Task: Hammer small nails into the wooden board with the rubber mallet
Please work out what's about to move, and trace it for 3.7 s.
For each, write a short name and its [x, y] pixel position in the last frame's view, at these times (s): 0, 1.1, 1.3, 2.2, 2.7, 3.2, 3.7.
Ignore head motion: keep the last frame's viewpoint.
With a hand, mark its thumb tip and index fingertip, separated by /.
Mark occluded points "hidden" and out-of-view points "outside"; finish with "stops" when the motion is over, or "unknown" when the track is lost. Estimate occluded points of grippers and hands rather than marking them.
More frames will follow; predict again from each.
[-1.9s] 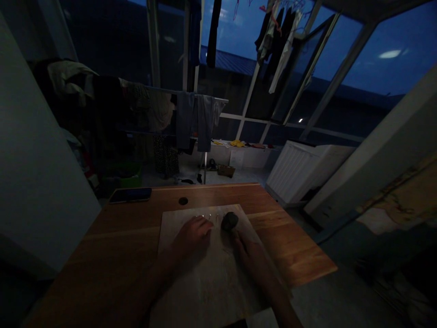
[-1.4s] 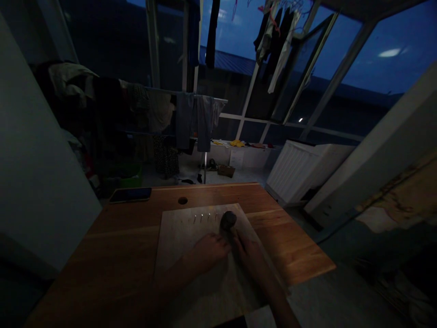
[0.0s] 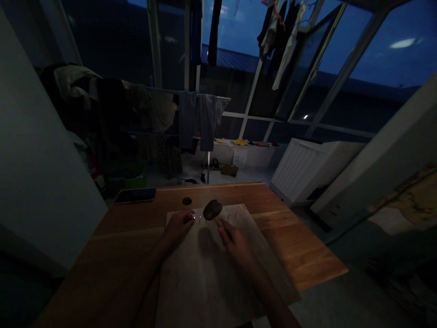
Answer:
rubber mallet: [222, 228] [245, 243] [244, 244] [245, 244] [245, 243] [242, 243] [206, 225]
left hand: [193, 221]/[196, 215] [212, 233]/[215, 233] [237, 252]/[239, 252] [188, 222]/[190, 221] [187, 220]/[189, 221] [188, 221]/[189, 220] [188, 221]/[189, 216]
right hand: [219, 227]/[214, 220] [243, 239]/[236, 233] [243, 241]/[236, 234] [243, 241]/[236, 235] [243, 241]/[237, 235] [240, 241]/[235, 235] [203, 225]/[199, 218]

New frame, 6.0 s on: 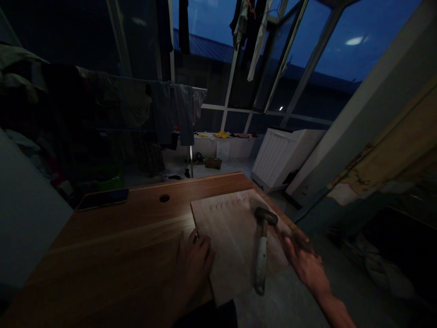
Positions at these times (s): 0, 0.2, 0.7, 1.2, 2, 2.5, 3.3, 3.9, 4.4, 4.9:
wooden board: [239, 239] [220, 247] [199, 257] [199, 257] [199, 257] [199, 257] [199, 257] [197, 257] [114, 277] [158, 268]
small metal nail: hidden [192, 212] [170, 216] hidden hidden hidden hidden hidden hidden hidden
left hand: [210, 250]/[212, 245] [182, 255]/[186, 250] [173, 215]/[170, 211] [180, 207]/[177, 207] [190, 214]/[192, 213] [176, 220]/[182, 223] [188, 221]/[191, 213] [159, 261]/[160, 251] [50, 285]/[50, 279] [111, 279]/[114, 267]
right hand: [289, 244]/[284, 235] [277, 264]/[268, 246] [224, 196]/[221, 196] [209, 200]/[210, 202] [202, 209]/[196, 212] [207, 212]/[201, 214] [201, 223]/[194, 223] [248, 243]/[242, 235] [179, 273]/[173, 255] [218, 257]/[213, 250]

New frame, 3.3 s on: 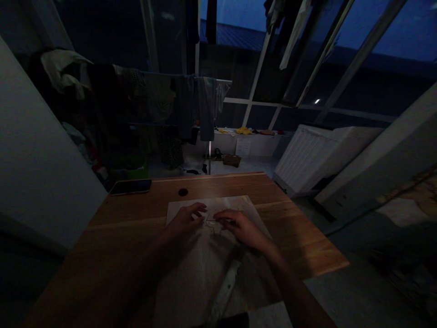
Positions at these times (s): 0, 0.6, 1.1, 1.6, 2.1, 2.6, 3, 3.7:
rubber mallet: [236, 261] [236, 261] [236, 261] [236, 261] [216, 266] [256, 247] [256, 252] [260, 253]
wooden board: [213, 255] [212, 255] [136, 259] [175, 259] [204, 259] stops
left hand: [205, 217]/[207, 210] [175, 252]/[176, 242] [87, 254]/[87, 249] [133, 260]/[136, 249] [206, 244]/[204, 224] [227, 247]/[233, 230] [242, 256]/[245, 236] [231, 238]/[232, 235]
right hand: [219, 222]/[211, 221] [268, 250]/[260, 240] [193, 268]/[188, 248] [234, 259]/[229, 251] [210, 263]/[208, 261] [249, 245]/[251, 230] [250, 245]/[247, 235] [253, 244]/[249, 234]

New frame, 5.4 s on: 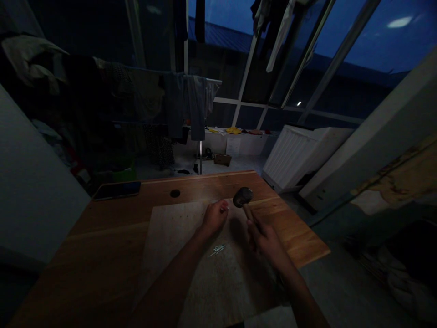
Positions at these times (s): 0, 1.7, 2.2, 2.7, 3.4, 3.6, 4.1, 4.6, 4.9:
rubber mallet: [253, 223] hidden hidden hidden [236, 232] [245, 242] stops
left hand: [225, 212]/[229, 208] [212, 213]/[216, 217] [217, 211]/[223, 212] [217, 212]/[220, 207] [218, 212]/[219, 199] [217, 217]/[217, 208] [215, 248]/[216, 246] [205, 213]/[207, 219] [209, 213]/[214, 214]

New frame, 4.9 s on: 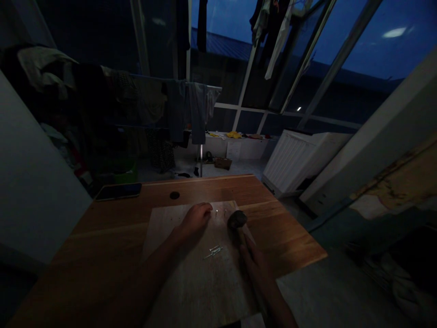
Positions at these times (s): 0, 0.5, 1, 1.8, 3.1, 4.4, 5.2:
rubber mallet: [245, 245] [236, 235] [223, 230] [240, 245] [221, 231] [240, 246] hidden
left hand: [208, 215]/[212, 216] [208, 215]/[211, 210] [208, 216]/[212, 209] [205, 233]/[207, 234] [200, 216]/[204, 210] [213, 258]/[214, 256] [203, 237]/[205, 239]
right hand: [240, 242]/[237, 231] [231, 233]/[229, 221] [219, 228]/[216, 218] [236, 244]/[234, 230] [217, 230]/[215, 217] [235, 240]/[232, 228] unknown

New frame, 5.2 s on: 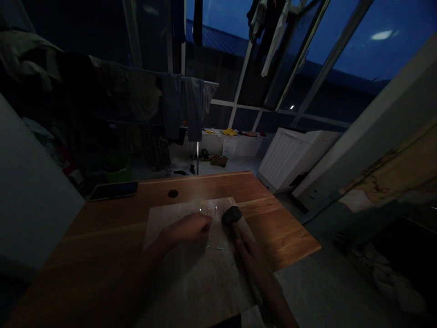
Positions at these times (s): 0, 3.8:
left hand: [203, 234]/[205, 236] [185, 217]/[187, 216]

